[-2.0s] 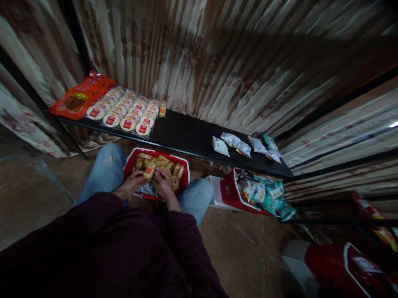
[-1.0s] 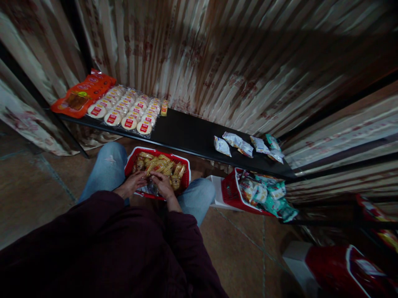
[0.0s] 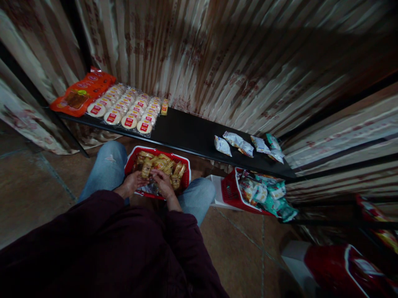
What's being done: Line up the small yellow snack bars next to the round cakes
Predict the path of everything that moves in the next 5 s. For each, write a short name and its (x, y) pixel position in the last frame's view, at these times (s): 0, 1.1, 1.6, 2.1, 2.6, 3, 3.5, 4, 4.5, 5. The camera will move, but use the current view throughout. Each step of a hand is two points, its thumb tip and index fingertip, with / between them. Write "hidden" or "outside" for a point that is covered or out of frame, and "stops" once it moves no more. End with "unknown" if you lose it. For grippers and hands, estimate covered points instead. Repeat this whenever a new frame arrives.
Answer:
small yellow snack bar: (146, 169) (150, 172) (154, 171) (155, 168) (155, 167) (157, 168) (166, 159) (173, 141) (178, 129) (175, 122)
left hand: (143, 173)/(147, 175) (153, 178)/(149, 175) (152, 176)/(152, 171) (151, 173)/(152, 171) (152, 173)/(151, 171) (152, 172)/(153, 170) (160, 163)/(160, 164) (169, 145)/(168, 148) (172, 133)/(172, 133) (170, 129)/(172, 125)
right hand: (153, 174)/(151, 170) (151, 176)/(151, 176) (154, 174)/(153, 173) (156, 171)/(156, 166) (156, 171)/(156, 166) (157, 170)/(157, 165) (164, 162)/(165, 156) (173, 145)/(174, 139) (175, 133)/(177, 128) (173, 128)/(174, 121)

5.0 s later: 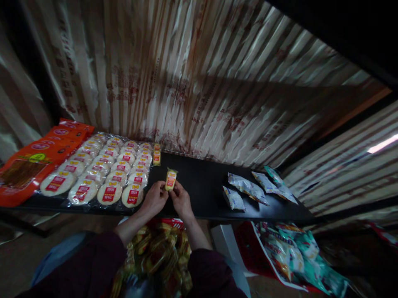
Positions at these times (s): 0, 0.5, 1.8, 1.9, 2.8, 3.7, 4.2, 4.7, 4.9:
small yellow snack bar: (170, 180) (164, 170) (158, 163) (158, 163) (154, 166) stops
left hand: (165, 193)/(168, 186) (163, 182)/(162, 172) (163, 174)/(162, 169) (164, 174)/(162, 169) (166, 179)/(168, 174) (160, 263)/(161, 252) (144, 293)/(150, 266) (137, 289)/(140, 278) (140, 287)/(141, 276)
right hand: (169, 190)/(169, 180) (164, 181)/(163, 172) (163, 174)/(160, 167) (163, 174)/(160, 167) (168, 180)/(165, 171) (166, 260)/(162, 236) (158, 284)/(154, 266) (157, 287)/(154, 265) (153, 291)/(150, 266)

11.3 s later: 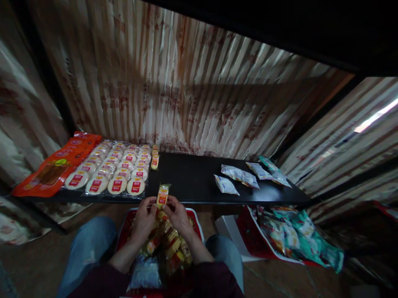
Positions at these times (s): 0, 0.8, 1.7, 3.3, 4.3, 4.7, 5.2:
small yellow snack bar: (163, 195) (162, 172) (156, 168) stops
left hand: (156, 205)/(158, 200) (163, 178)/(164, 172) (160, 173)/(162, 168) (161, 175)/(162, 170) (154, 271)/(162, 247) (148, 278)/(156, 258) (146, 278)/(157, 258)
right hand: (163, 206)/(162, 199) (163, 180)/(161, 175) (158, 172)/(157, 170) (169, 162)/(166, 161) unknown

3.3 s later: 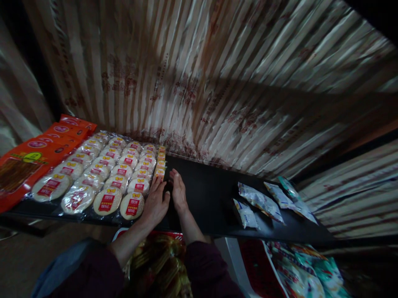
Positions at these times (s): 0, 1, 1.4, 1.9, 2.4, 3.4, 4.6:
left hand: (166, 192)/(168, 183) outside/(155, 289) outside outside outside outside/(125, 289) outside

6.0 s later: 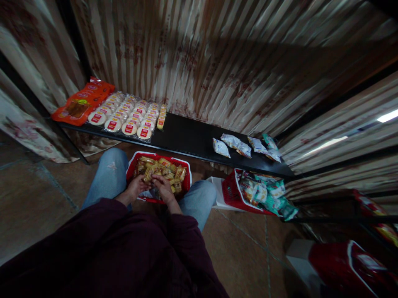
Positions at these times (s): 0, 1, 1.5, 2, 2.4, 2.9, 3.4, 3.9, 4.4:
small yellow snack bar: (148, 175) (149, 175) (153, 177) (158, 173) (166, 156) (166, 134) (164, 127) stops
left hand: (145, 176)/(149, 179) (147, 177)/(149, 179) (153, 185)/(152, 175) (154, 180)/(154, 174) (162, 165)/(162, 160) (161, 144)/(163, 136) (162, 140)/(165, 131) stops
right hand: (154, 181)/(153, 177) (154, 180)/(154, 176) (154, 179)/(154, 178) (160, 175)/(160, 170) (166, 161)/(167, 156) (166, 140)/(168, 136) (165, 134)/(166, 130) stops

